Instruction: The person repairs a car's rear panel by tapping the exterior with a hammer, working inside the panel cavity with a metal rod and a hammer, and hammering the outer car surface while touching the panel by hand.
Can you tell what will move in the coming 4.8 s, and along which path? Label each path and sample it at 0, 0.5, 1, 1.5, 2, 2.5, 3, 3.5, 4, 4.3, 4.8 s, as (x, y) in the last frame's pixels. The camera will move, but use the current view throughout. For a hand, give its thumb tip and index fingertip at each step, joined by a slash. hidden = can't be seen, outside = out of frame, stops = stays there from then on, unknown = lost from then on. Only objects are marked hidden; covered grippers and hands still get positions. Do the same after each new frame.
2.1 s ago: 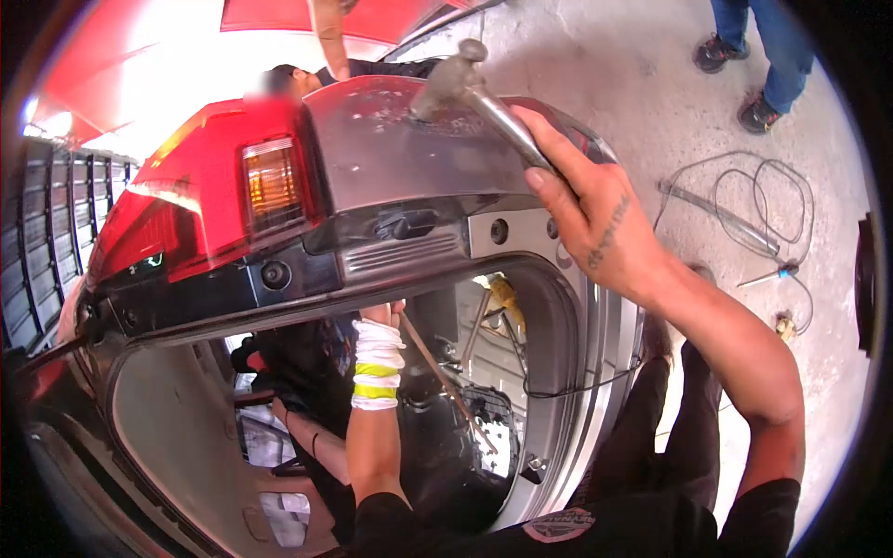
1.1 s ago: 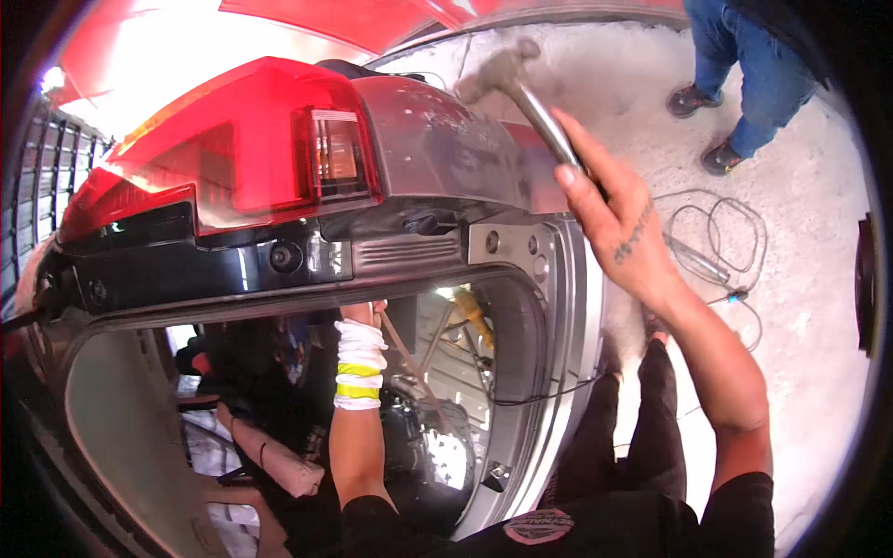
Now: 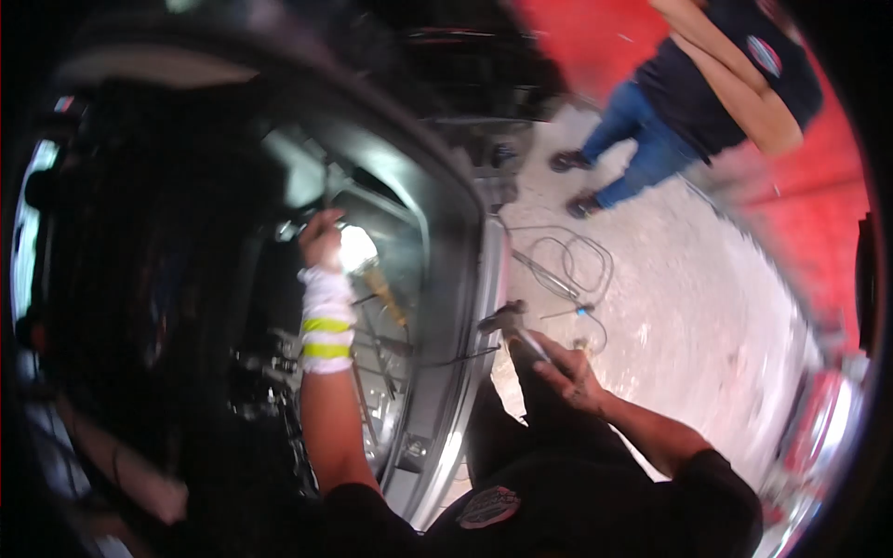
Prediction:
ball-peen hammer: (525, 335) (549, 334) (541, 335) (520, 353) (534, 322) (570, 249) (568, 159) (567, 141) (552, 298) (504, 306) (486, 320)
curved metal rod: (328, 193) (330, 207) (319, 209) (325, 192) (327, 194) hidden hidden hidden (324, 192) (320, 173) (316, 168)
left hand: (328, 212)/(337, 212) (330, 218)/(338, 212) (321, 223)/(331, 230) (322, 217)/(333, 223) (329, 218)/(338, 229) (322, 227)/(325, 226) (300, 228)/(308, 235) (282, 226)/(299, 246) (327, 217)/(336, 224) (321, 211)/(332, 216) (323, 211)/(333, 216)
right hand: (538, 366)/(532, 333) (563, 362)/(557, 330) (560, 358)/(552, 330) (535, 387)/(531, 354) (545, 354)/(542, 323) (581, 281)/(576, 260) (578, 190)/(569, 165) (574, 168)/(569, 141) (565, 320)/(554, 290) (512, 331)/(505, 288) (500, 348)/(491, 309)

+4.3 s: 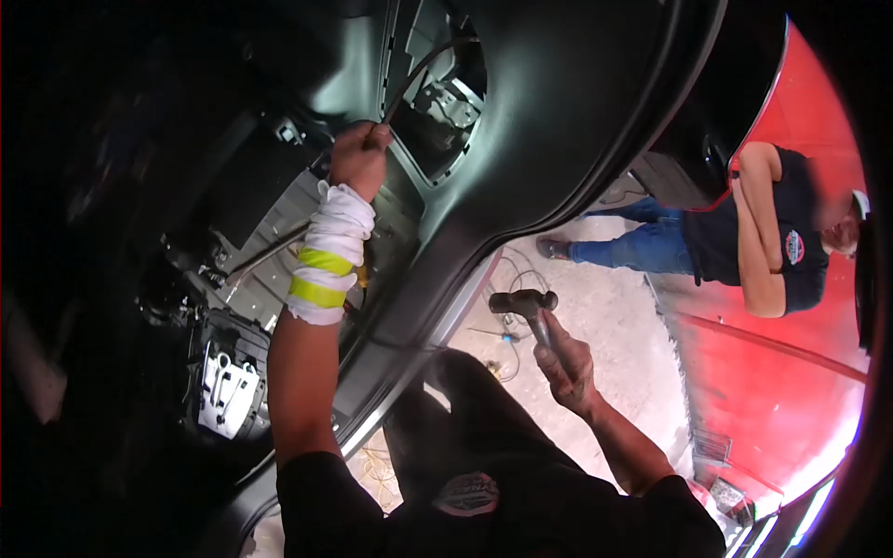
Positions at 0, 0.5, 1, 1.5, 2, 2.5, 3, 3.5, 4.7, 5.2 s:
ball-peen hammer: (537, 322) (514, 328) (512, 304) (308, 74) (362, 47) (392, 59) (365, 57) (350, 67) (394, 66) (386, 72)
curved metal rod: (405, 86) (404, 78) (413, 81) (404, 100) (404, 87) (396, 94) (391, 102) (396, 92) (393, 110) (403, 108)
left hand: (381, 125)/(384, 137) (383, 126)/(386, 138) (389, 121)/(395, 134) (392, 134)/(401, 135) (392, 120)/(398, 128) (388, 124)/(395, 127) (382, 134)/(391, 132) (386, 121)/(395, 124) (384, 144)/(390, 143) (395, 140)/(401, 146)
right hand: (538, 349)/(543, 306) (519, 361)/(522, 319) (531, 357)/(534, 304) (475, 112)/(400, 54) (404, 8)/(402, 4) (429, 20)/(442, 16) (393, 24)/(397, 21) (401, 33)/(406, 21) (430, 33)/(441, 28) (423, 42)/(437, 34)

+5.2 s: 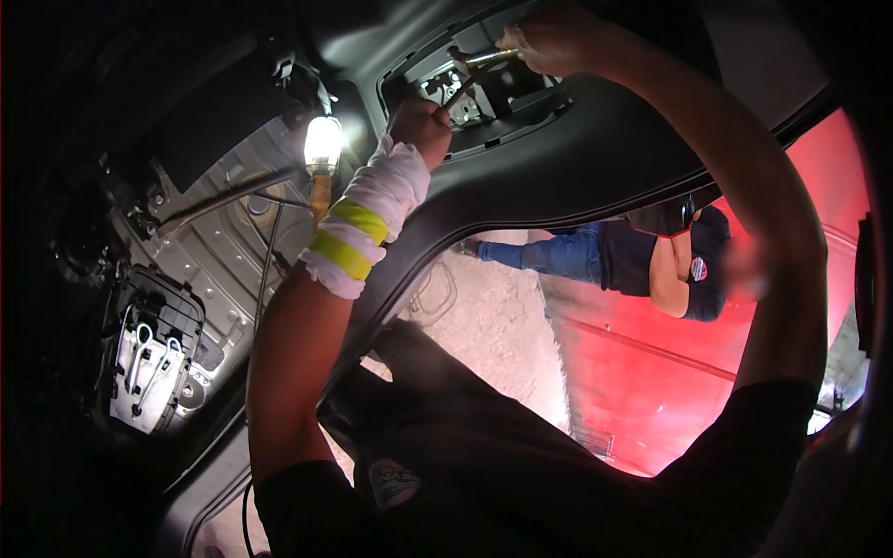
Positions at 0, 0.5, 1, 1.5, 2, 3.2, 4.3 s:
ball-peen hammer: (486, 59) (475, 44) (489, 52) (471, 42) (476, 49) (490, 52) (463, 29)
right hand: (539, 57)/(547, 55) (524, 38)/(518, 34) (544, 44)/(540, 41) (527, 48)/(520, 37) (531, 47)/(536, 45) (536, 46)/(540, 44) (518, 34)/(507, 22)

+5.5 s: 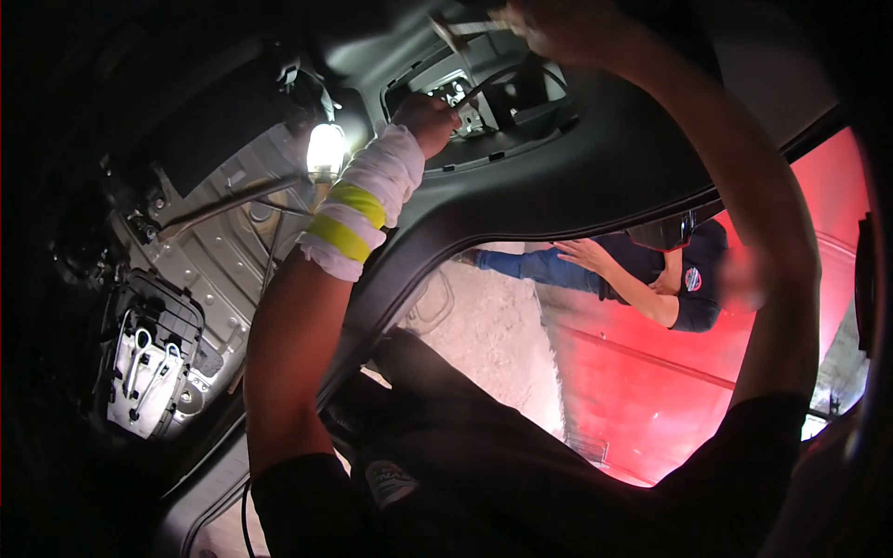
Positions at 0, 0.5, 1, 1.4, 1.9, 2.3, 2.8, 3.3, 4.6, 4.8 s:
ball-peen hammer: (474, 28) (453, 22) (483, 41) (489, 46) (487, 47) (450, 12) (452, 30) (466, 47) (449, 25) (446, 10)
right hand: (536, 23)/(524, 10) (537, 38)/(503, 14) (544, 50)/(528, 36) (544, 50)/(523, 37) (542, 49)/(524, 36) (523, 13)/outside (520, 40)/(493, 18) (530, 49)/(510, 36) (514, 28)/(494, 18) (511, 29)/(491, 19)

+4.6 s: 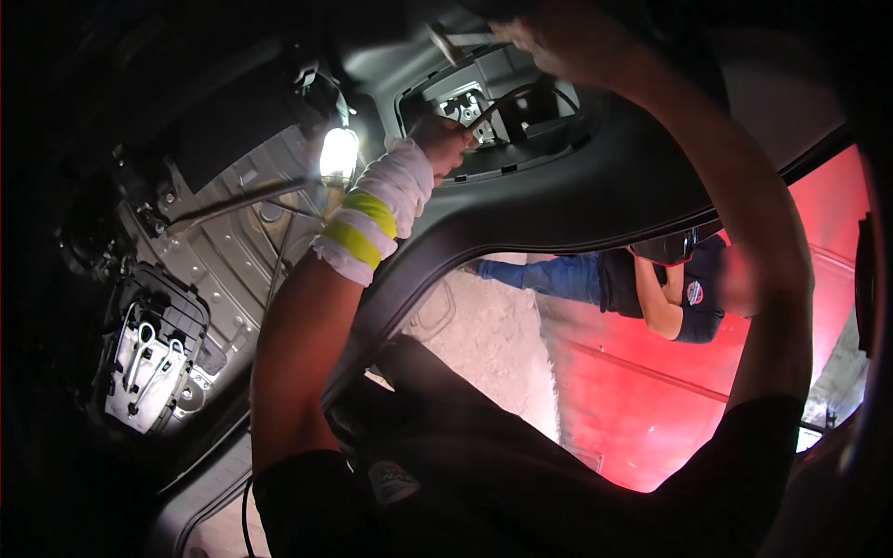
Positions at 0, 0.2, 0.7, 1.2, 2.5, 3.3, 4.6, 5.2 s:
ball-peen hammer: (472, 39) (471, 25) (478, 44) (497, 67) (465, 17) (485, 48) (472, 35) (467, 48)
right hand: (534, 46)/(515, 34) (532, 47)/(513, 36) (540, 55)/(524, 40) (548, 73)/(541, 64) (542, 25)/outside (543, 54)/(529, 44) (543, 63)/(521, 46) (530, 60)/(511, 43)

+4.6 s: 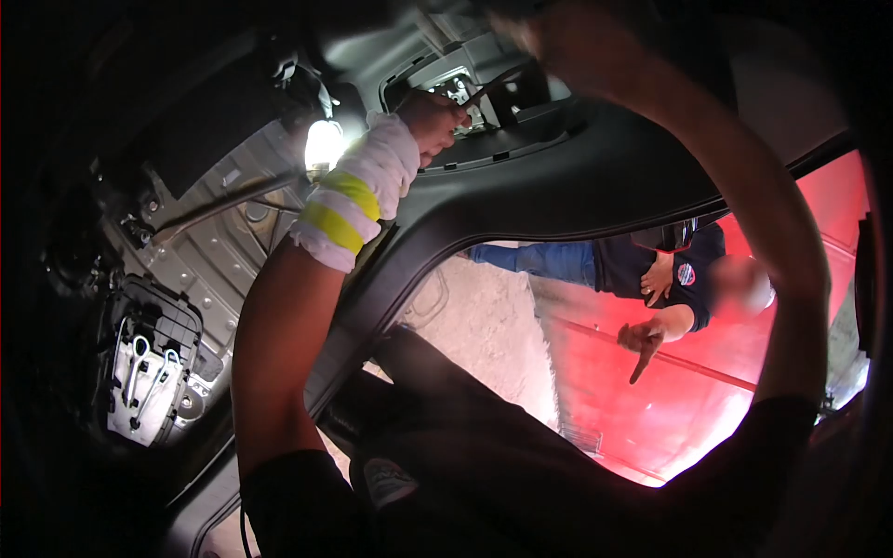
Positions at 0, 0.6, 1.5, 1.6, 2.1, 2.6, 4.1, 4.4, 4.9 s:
ball-peen hammer: (460, 20) (456, 34) (491, 50) (492, 49) (436, 6) (450, 30) (473, 44) (451, 39) (473, 47)
right hand: (538, 48)/(513, 30) (524, 45)/(503, 27) (533, 53)/(514, 42) (533, 51)/(514, 39) (533, 20)/outside (528, 37)/(495, 16) (543, 57)/(518, 42) (532, 47)/(495, 24) (537, 50)/(511, 36)

